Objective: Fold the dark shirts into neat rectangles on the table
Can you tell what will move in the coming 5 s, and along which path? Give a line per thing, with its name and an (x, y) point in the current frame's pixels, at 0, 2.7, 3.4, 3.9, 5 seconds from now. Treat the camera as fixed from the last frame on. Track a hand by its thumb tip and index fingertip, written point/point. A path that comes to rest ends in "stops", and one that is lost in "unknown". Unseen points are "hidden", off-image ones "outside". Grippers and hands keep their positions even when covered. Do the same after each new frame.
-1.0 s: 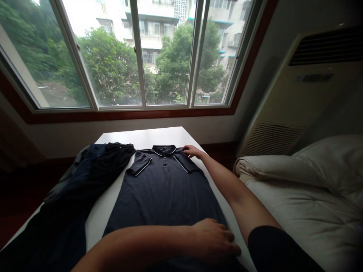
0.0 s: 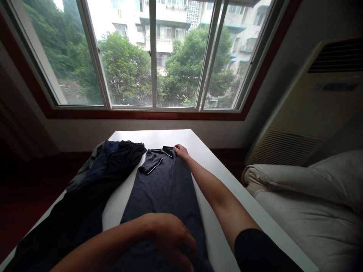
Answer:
navy polo shirt with white trim: (163, 195) (171, 192) (181, 192) (182, 192) (182, 195)

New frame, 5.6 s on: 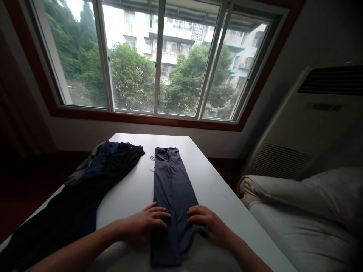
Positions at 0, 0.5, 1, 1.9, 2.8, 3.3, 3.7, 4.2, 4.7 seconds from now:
navy polo shirt with white trim: (173, 195) (174, 194) (174, 193) (179, 203) (176, 211) (166, 203) (166, 204) (169, 196) (170, 200)
left hand: (151, 242)/(171, 233) (157, 257)/(174, 228) (161, 243)/(175, 230) (156, 239)/(176, 250) (152, 200)/(161, 200) (154, 170)/(156, 167) (152, 172)/(155, 166) (153, 168)/(155, 162) (164, 178)/(165, 172)
right hand: (195, 228)/(188, 223) (199, 216)/(192, 216) (200, 221)/(193, 221) (213, 236)/(202, 238) (218, 205)/(205, 207) (186, 174)/(186, 177) (181, 174)/(183, 176) (186, 167)/(186, 168) (179, 172)/(178, 170)

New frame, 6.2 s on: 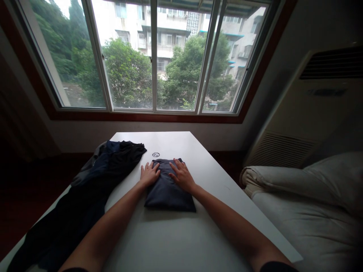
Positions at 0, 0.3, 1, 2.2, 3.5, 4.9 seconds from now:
navy polo shirt with white trim: (170, 187) (165, 182) (165, 178) (167, 163) (171, 161) (171, 162)
left hand: (160, 170)/(158, 163) (154, 168)/(153, 162) (154, 168)/(156, 164) (152, 168)/(153, 163) (157, 170)/(158, 170) (160, 172)/(160, 171)
right hand: (169, 175)/(169, 165) (166, 179)/(164, 169) (156, 206)/(149, 191) (178, 176)/(173, 173) (197, 168)/(193, 164) (197, 169)/(192, 163)

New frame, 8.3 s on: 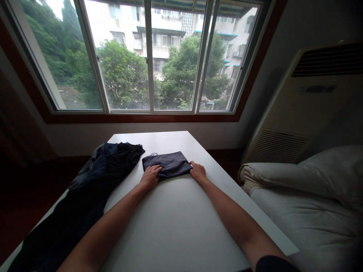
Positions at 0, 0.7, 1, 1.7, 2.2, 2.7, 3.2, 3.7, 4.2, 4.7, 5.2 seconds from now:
navy polo shirt with white trim: (168, 165) (168, 165) (169, 165) (174, 171) (174, 171) (176, 182) (176, 173) (175, 173) (173, 174) stops
left hand: (158, 177)/(163, 169) (161, 179)/(168, 171) (165, 183)/(171, 172) (169, 179)/(169, 171) (165, 182)/(167, 171) (160, 191)/(166, 183) (161, 174)/(164, 168) (163, 175)/(163, 168) (162, 178)/(160, 167) (163, 178)/(164, 168) (167, 182)/(166, 169)
right hand: (193, 170)/(190, 165) (196, 169)/(192, 162) (196, 166)/(194, 163) (199, 164)/(199, 161) (202, 160)/(202, 160) (181, 177)/(176, 174) (178, 174)/(176, 166) (172, 180)/(169, 171) (170, 180)/(168, 171) (172, 178)/(171, 168) (179, 171)/(179, 164)

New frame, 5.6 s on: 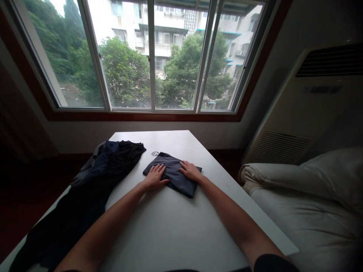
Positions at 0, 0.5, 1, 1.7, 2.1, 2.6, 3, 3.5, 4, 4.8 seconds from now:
navy polo shirt with white trim: (173, 173) (172, 173) (172, 173) (173, 173) (173, 173) (172, 176) (172, 180) (174, 182) stops
left hand: (169, 181)/(167, 167) (168, 179)/(166, 167) (167, 175)/(164, 166) (166, 173)/(165, 171) (164, 172)/(161, 172) (163, 169)/(159, 168) (165, 176)/(161, 166) (168, 182)/(167, 169) (164, 180)/(166, 169) (164, 175)/(164, 167)
right hand: (180, 169)/(180, 163) (178, 171)/(177, 165) (176, 172)/(175, 164) (182, 168)/(183, 163) (180, 170)/(178, 166) (175, 173)/(176, 173) (174, 174)/(172, 169) (174, 174)/(172, 167) (173, 176)/(171, 167) (172, 175)/(170, 165)

